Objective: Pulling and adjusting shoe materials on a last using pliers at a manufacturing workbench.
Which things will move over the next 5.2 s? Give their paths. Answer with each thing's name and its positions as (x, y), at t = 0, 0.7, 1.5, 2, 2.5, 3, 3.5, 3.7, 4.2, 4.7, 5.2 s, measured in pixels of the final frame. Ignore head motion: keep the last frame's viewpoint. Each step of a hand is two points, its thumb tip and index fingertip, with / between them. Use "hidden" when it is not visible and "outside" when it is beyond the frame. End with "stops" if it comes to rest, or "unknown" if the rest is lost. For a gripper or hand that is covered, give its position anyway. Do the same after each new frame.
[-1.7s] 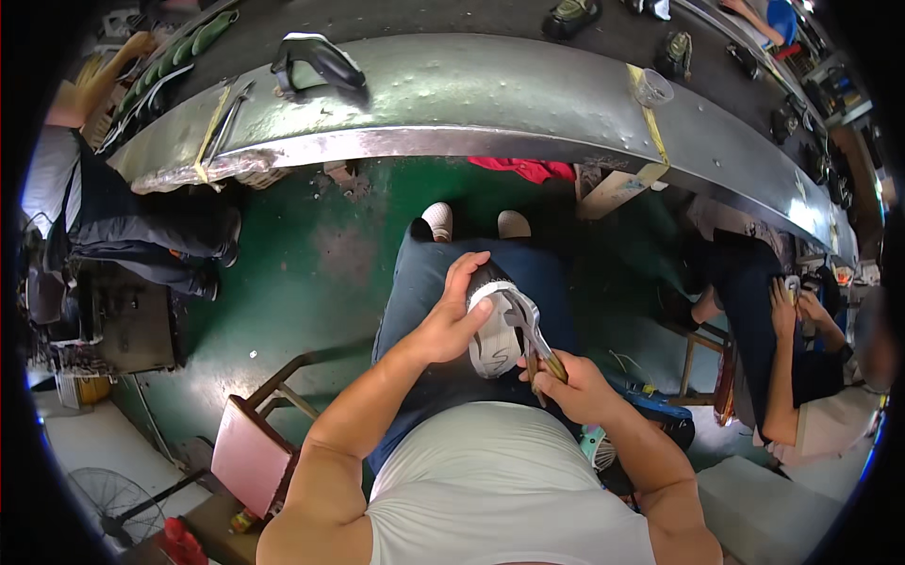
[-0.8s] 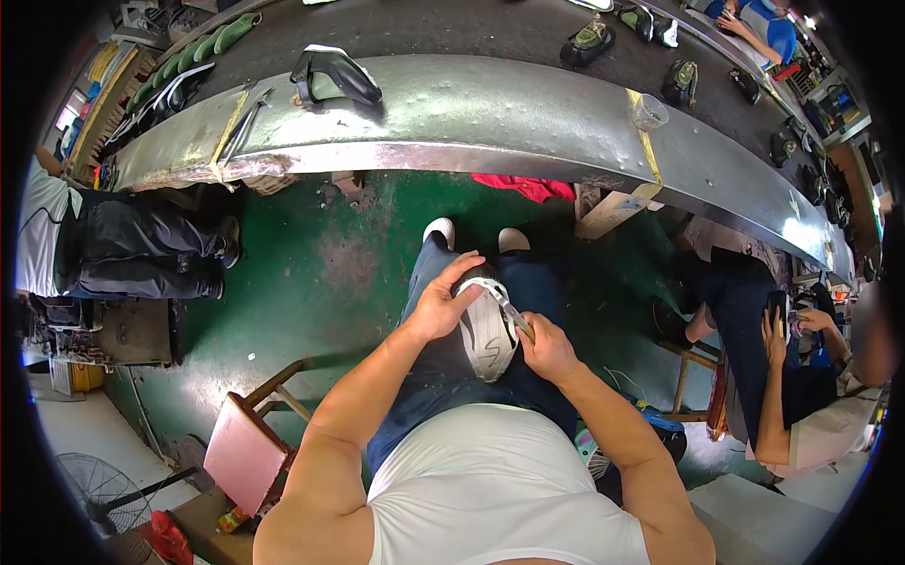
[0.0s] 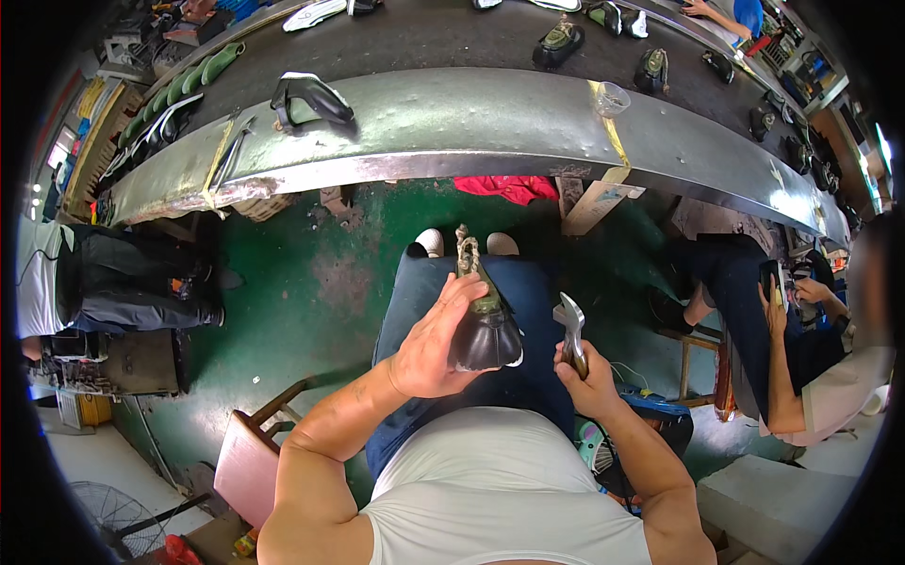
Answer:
metal lasting pliers: (573, 333) (529, 304) (533, 363) (508, 363) (520, 337) (525, 320) (549, 340) (548, 294) (522, 341) (550, 298) (548, 318)
black shoe on green last: (482, 318) (489, 328) (507, 328) (498, 323) (503, 321) (505, 321) (511, 320) (511, 318) (503, 326) (483, 320) (476, 307)
left hand: (494, 362)/(473, 292) (484, 308)/(470, 282) (491, 375)/(472, 326) (461, 325)/(469, 323) (475, 330)/(471, 311) (478, 328)/(475, 308) (496, 346)/(508, 314) (498, 345)/(508, 314) (486, 357)/(466, 323) (457, 354)/(459, 302) (442, 349)/(442, 299)
right hand: (558, 367)/(559, 351) (508, 341)/(522, 323) (548, 381)/(546, 360) (525, 381)/(531, 371) (539, 354)/(538, 341) (555, 328)/(549, 313) (562, 358)/(564, 347) (546, 324)/(551, 320) (525, 351)/(539, 353) (551, 322)/(553, 329) (548, 340)/(545, 342)

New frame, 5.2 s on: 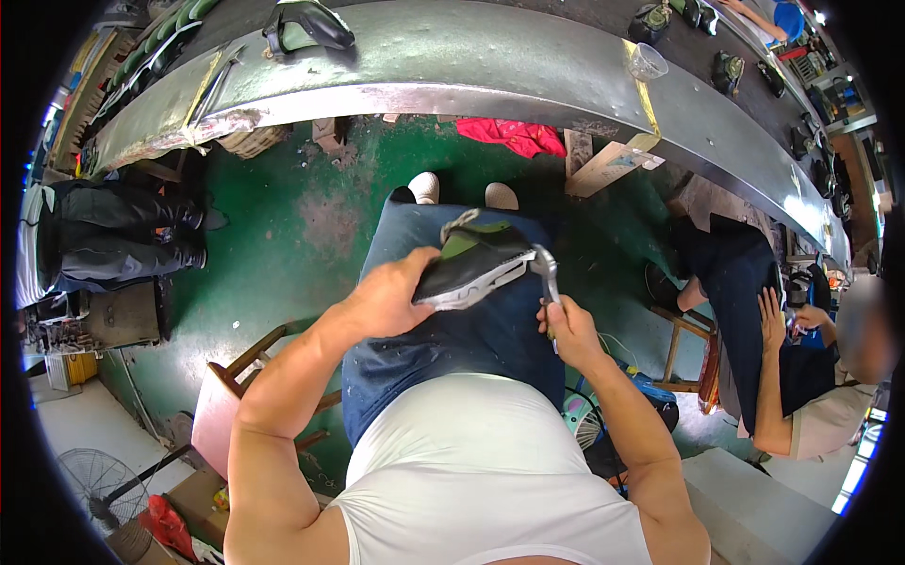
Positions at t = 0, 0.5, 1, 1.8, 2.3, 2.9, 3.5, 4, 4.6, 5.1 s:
metal lasting pliers: (549, 282) (547, 307) (530, 299) (519, 288) (531, 302) (516, 257) (518, 302) (543, 299) (538, 294) (536, 284)
black shoe on green last: (474, 264) (491, 283) (509, 289) (500, 281) (501, 280) (502, 284) (500, 289) (489, 273) outside outside
black shoe on green last: (310, 27) (310, 27) (310, 27) (310, 27) (310, 27) (310, 27) (310, 27) (310, 27) (310, 27) (291, 33)
left hand: (431, 308)/(436, 252) (481, 284)/(478, 266) (473, 290)/(477, 283) (486, 287)/(476, 249) (484, 288)/(500, 256) (491, 300)/(486, 256) (486, 314)/(472, 267) (464, 302)/(465, 262) outside (290, 9)/(276, 12)
right hand: (546, 307)/(542, 309) (549, 339)/(545, 329) (545, 331)/(556, 325) (521, 320)/(520, 316) (536, 322)/(525, 330) (528, 278)/(539, 295) (526, 318)/(538, 320) (544, 316)/(534, 329) (547, 303)/(529, 319) (550, 290)/(531, 311)

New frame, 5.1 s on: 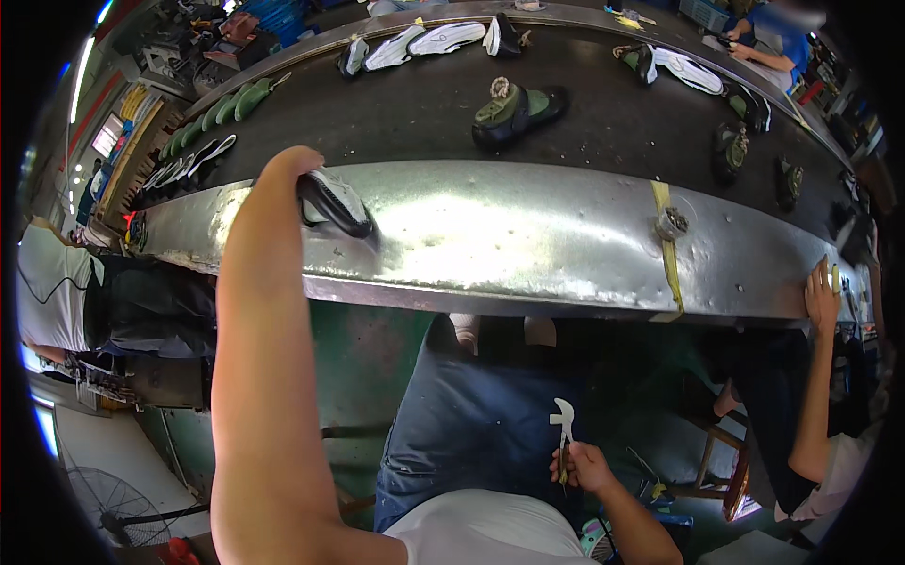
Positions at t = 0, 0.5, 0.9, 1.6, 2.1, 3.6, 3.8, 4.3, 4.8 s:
metal lasting pliers: (564, 435) (565, 443) (530, 484) (522, 457) (516, 440) (559, 417) (575, 414) (570, 409) (565, 440)
black shoe on green last: (334, 202) (434, 417) (480, 459) (485, 455) (484, 449) (526, 448) (540, 456) (534, 441) (518, 444)
left hand: (335, 154)/(323, 152) (421, 359)/(434, 326) (483, 455)/(481, 400) (486, 425)/(490, 398) (482, 414)/(486, 390) (500, 400)/(498, 412) (476, 381)/(479, 397) (520, 473)/(503, 429) (492, 446)/(506, 443)
right hand: (576, 442)/(557, 458) (567, 457)/(555, 464) (525, 516)/(524, 499) (519, 482)/(514, 478) (512, 458)/(518, 451) (537, 472)/(532, 444) (542, 478)/(541, 454) (536, 465)/(539, 445) (547, 470)/(551, 461)

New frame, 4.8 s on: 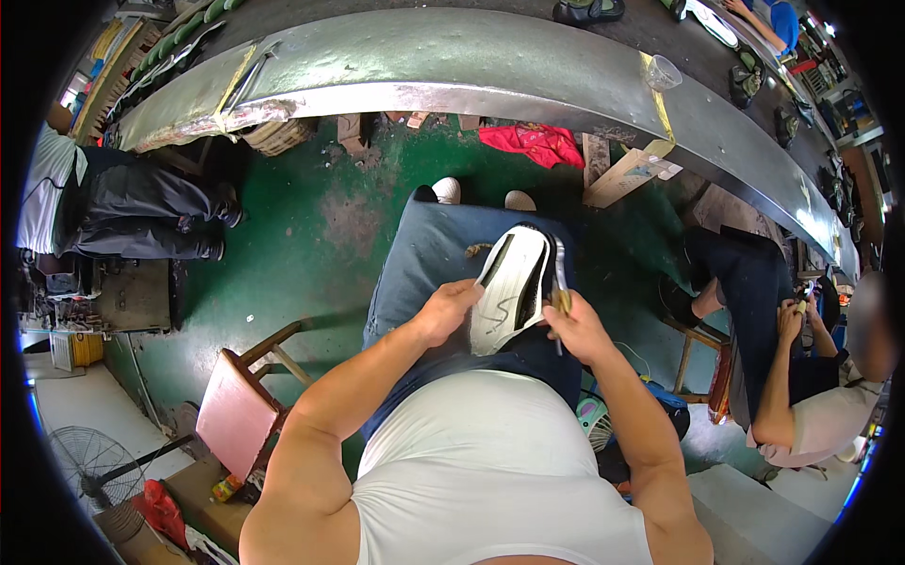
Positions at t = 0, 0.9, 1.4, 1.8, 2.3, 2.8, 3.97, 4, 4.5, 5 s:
metal lasting pliers: (560, 280) (539, 316) (521, 314) (536, 305) (547, 293) (535, 265) (577, 306) (574, 306) (546, 303) (532, 307)
black shoe on green last: (509, 288) (529, 289) (513, 290) (515, 281) (520, 280) (516, 281) (511, 249) (507, 255) (524, 284) (513, 283)
left hand: (483, 288)/(495, 289) (509, 336)/(490, 280) (467, 268)/(489, 276) (479, 268)/(485, 271) (501, 292)/(506, 259) (506, 302)/(515, 261) (524, 227)/(512, 197) (527, 220)/(516, 198) (504, 287)/(504, 275) (505, 278)/(499, 257)
right hand: (545, 313)/(546, 307) (561, 341)/(564, 327) (532, 342)/(541, 333) (543, 329)/(548, 314) (557, 317)/(561, 309) (540, 279)/(552, 283) (574, 323)/(564, 326) (571, 326)/(562, 327) (556, 334)/(555, 321) (535, 333)/(544, 330)

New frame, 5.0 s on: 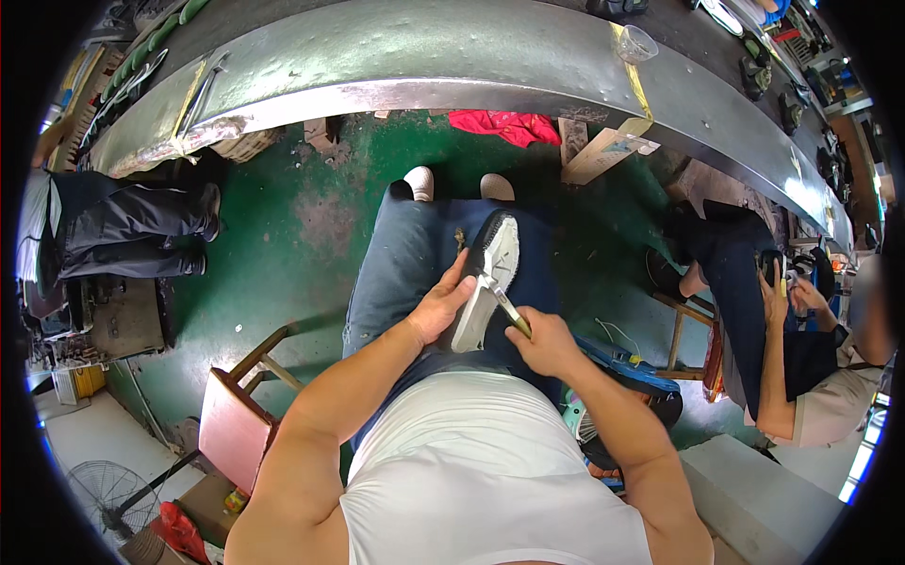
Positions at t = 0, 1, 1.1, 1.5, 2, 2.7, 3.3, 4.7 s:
metal lasting pliers: (506, 304) (526, 296) (546, 280) (519, 249) (517, 291) (542, 307) (534, 304) (683, 100)
black shoe on green last: (485, 280) (486, 279) (490, 281) (487, 281) (488, 287) (477, 199) (463, 105) outside
left hand: (474, 277)/(469, 252) (483, 283)/(492, 245) (485, 282)/(495, 247) (488, 288)/(504, 259) (480, 320)/(463, 269) (417, 206)/(469, 192) (405, 87)/(485, 86) outside
right hand: (511, 331)/(520, 326) (530, 314)/(522, 323) (540, 295)/(537, 310) (528, 263)/(541, 279) (523, 308)/(538, 314) (548, 317)/(534, 331) (534, 312)/(535, 327) (691, 124)/(706, 111)

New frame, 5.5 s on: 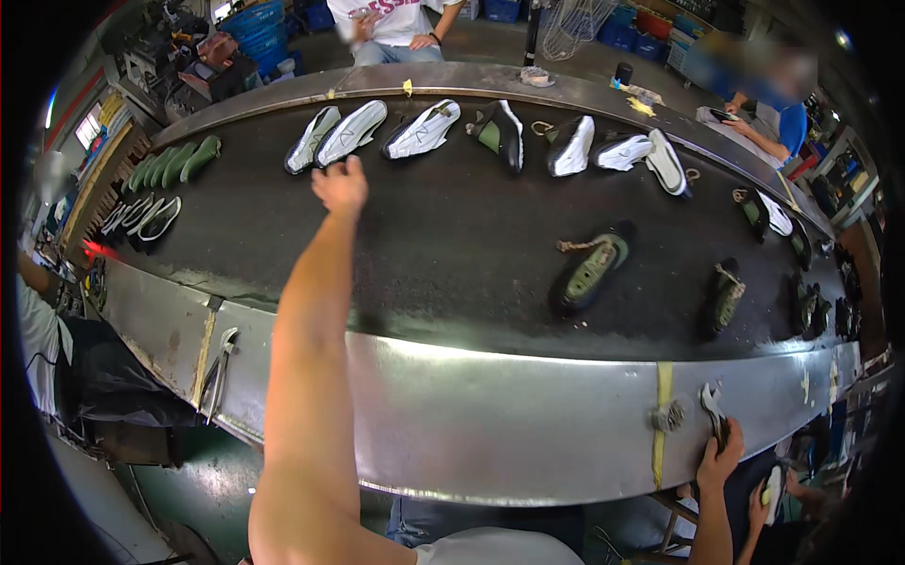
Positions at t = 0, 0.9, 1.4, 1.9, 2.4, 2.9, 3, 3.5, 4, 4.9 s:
metal lasting pliers: (715, 415) (706, 413) (691, 401) (587, 526) (541, 535) outside outside outside outside outside
black shoe on green last: (421, 129) (400, 231) (351, 404) (411, 507) outside outside outside outside outside outside
black shoe on green last: (351, 131) (356, 203) (271, 371) (290, 422) stops
left hand: (360, 157)/(349, 164) (352, 247)/(329, 253) (336, 403)/(313, 364) (396, 479)/(362, 428) outside/(464, 557) outside outside outside outside outside/(439, 547)
right hand: (716, 444)/(734, 423) (706, 441)/(724, 420) (688, 427)/(709, 413) (574, 544)/(578, 534) (538, 552)/(531, 548) outside outside outside outside outside

